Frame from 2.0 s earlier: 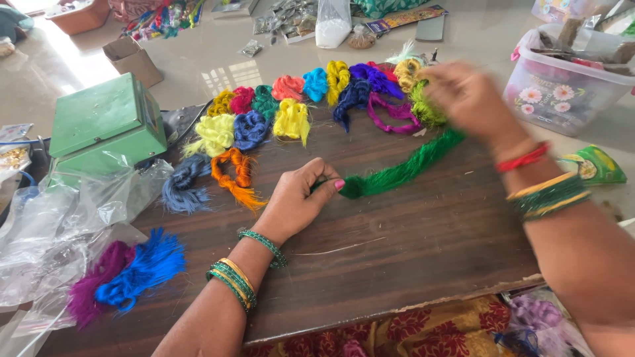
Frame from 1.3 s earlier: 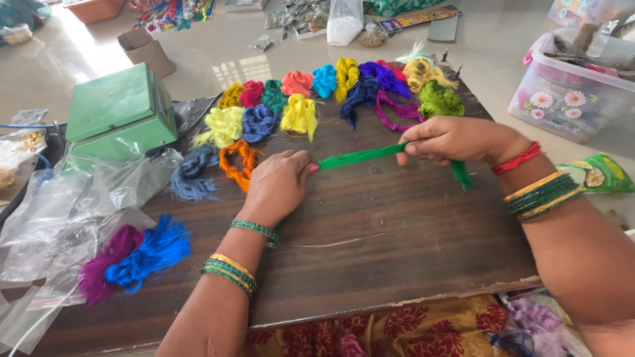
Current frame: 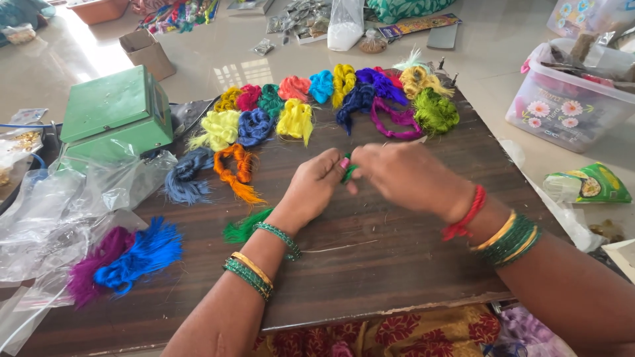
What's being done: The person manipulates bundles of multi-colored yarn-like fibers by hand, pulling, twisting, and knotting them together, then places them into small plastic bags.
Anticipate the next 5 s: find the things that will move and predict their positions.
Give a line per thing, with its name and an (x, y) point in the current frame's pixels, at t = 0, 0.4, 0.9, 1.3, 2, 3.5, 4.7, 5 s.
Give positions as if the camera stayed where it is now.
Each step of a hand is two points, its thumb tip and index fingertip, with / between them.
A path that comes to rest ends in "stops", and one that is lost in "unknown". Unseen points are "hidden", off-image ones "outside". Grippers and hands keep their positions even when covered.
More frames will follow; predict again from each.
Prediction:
bright green thread bundle: (347, 173) (355, 170) (328, 161) (337, 159) (336, 173) (341, 169) (362, 136) (364, 137)
left hand: (342, 162)/(341, 166) (363, 180)/(371, 189) (332, 149)/(341, 156) (341, 156)/(343, 158) (338, 175)/(327, 132) (341, 157)/(347, 162) (329, 163)/(331, 172) (321, 161)/(316, 181)
right hand: (359, 175)/(358, 166) (355, 165)/(353, 163) (355, 157)/(339, 156) (353, 165)/(352, 160) (353, 180)/(338, 163) (349, 170)/(343, 157) (435, 91)/(422, 86) (444, 91)/(427, 91)

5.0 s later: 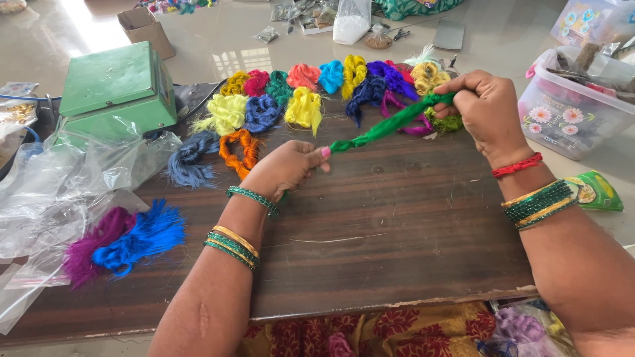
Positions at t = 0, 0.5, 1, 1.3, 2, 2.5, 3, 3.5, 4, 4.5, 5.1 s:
bright green thread bundle: (377, 131) (357, 134) (353, 158) (361, 171) (361, 146) (355, 139) (389, 116) (340, 159) (380, 164) (381, 155) (349, 139)
left hand: (332, 153)/(324, 173) (305, 120)/(313, 131) (314, 129)/(315, 142) (344, 150)/(329, 107) (344, 143)/(335, 167) (338, 129)/(342, 139) (333, 153)/(331, 167) (321, 115)/(335, 122) (373, 161)/(386, 172) (379, 167)/(385, 176) (347, 135)/(354, 135)
right hand: (461, 89)/(445, 88) (427, 125)/(415, 116) (406, 156)/(400, 158) (389, 179)/(384, 167) (400, 140)/(393, 131) (389, 154)/(385, 143) (455, 82)/(456, 77) (375, 199)/(361, 190) (387, 144)/(381, 137) (377, 136)/(386, 127) (360, 144)/(355, 128)

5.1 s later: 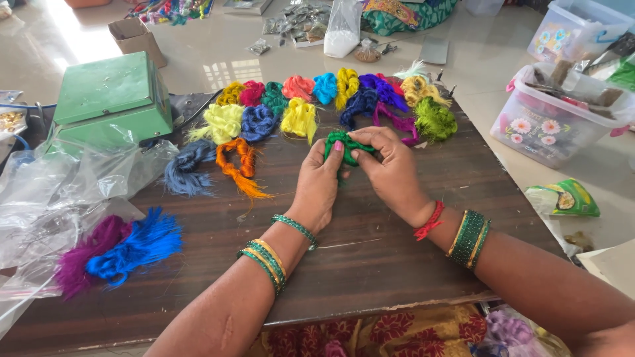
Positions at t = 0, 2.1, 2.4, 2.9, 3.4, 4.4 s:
bright green thread bundle: (343, 148) (328, 121) stops
left hand: (341, 145)/(348, 144) (299, 132)/(295, 127) (303, 131)/(299, 127) (308, 132)/(304, 128) (347, 151)/(334, 135) (349, 169)/(340, 143)

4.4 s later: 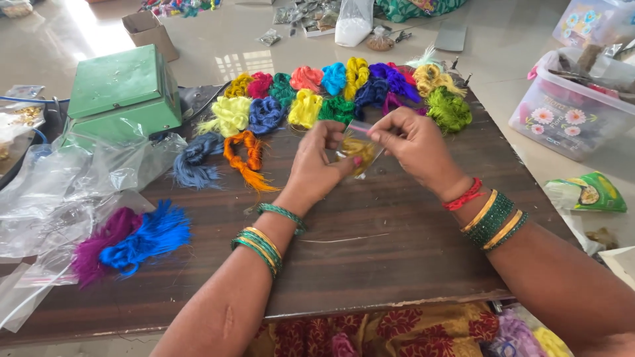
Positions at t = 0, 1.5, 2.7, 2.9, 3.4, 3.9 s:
mustard yellow thread bundle: (357, 153) (357, 162) (359, 169) (358, 172) hidden hidden
small clear zip bag: (358, 148) (358, 154) (360, 154) (358, 156) (359, 160) (359, 163)
left hand: (355, 162)/(346, 136) (356, 150)/(359, 152) (352, 145)/(354, 148) (354, 147)/(354, 149) (359, 147)/(357, 156) (360, 149)/(359, 158)
right hand: (375, 133)/(374, 133) (366, 152)/(359, 144) (371, 147)/(368, 151) (368, 150)/(364, 150) (364, 156)/(361, 156) (364, 159)/(357, 156)

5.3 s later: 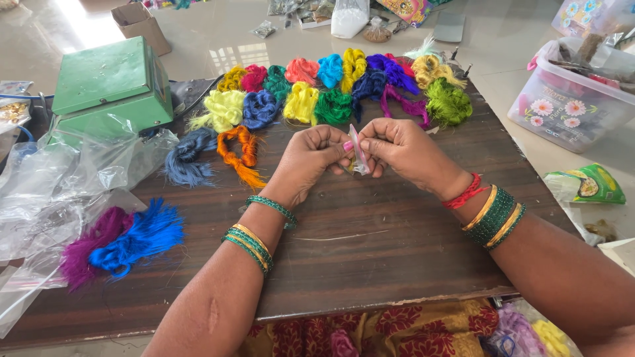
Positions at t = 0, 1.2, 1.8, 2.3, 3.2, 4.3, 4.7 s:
mustard yellow thread bundle: (355, 165) hidden hidden (352, 164) (348, 140) (383, 105) (369, 125)
small clear zip bag: (358, 153) (353, 155) (357, 159) (362, 156) (357, 134) (106, 139) (89, 169)
left hand: (348, 145)/(352, 145) (346, 140)/(352, 143) (354, 145)/(354, 145) (350, 148)/(350, 150) (337, 129)/(339, 119) (107, 125)/(92, 123) (52, 133)/(107, 120)
right hand: (362, 143)/(359, 150) (360, 147)/(357, 154) (359, 141)/(355, 148) (371, 139)/(373, 134) (365, 141)/(349, 120) (402, 102)/(391, 89) (388, 116)/(379, 111)

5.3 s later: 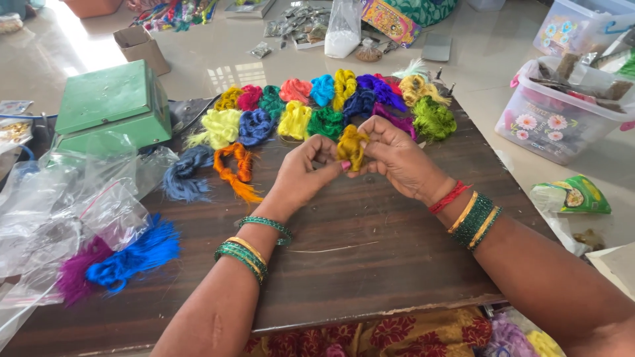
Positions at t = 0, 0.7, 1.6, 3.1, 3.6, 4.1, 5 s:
mustard yellow thread bundle: (351, 147) (347, 170) (336, 178) (360, 131) (349, 167) (333, 174) (345, 154)
left hand: (345, 164)/(336, 158) (346, 163)/(336, 157) (328, 144)/(329, 144) (313, 148)/(321, 148) (317, 149)/(315, 147) (312, 148)/(322, 147) (286, 156)/(300, 144)
right hand: (362, 143)/(358, 137) (352, 168)/(348, 158) (364, 153)/(357, 162) (396, 120)/(393, 118) (413, 165)/(400, 149) (352, 178)/(336, 157) (400, 158)/(395, 169)

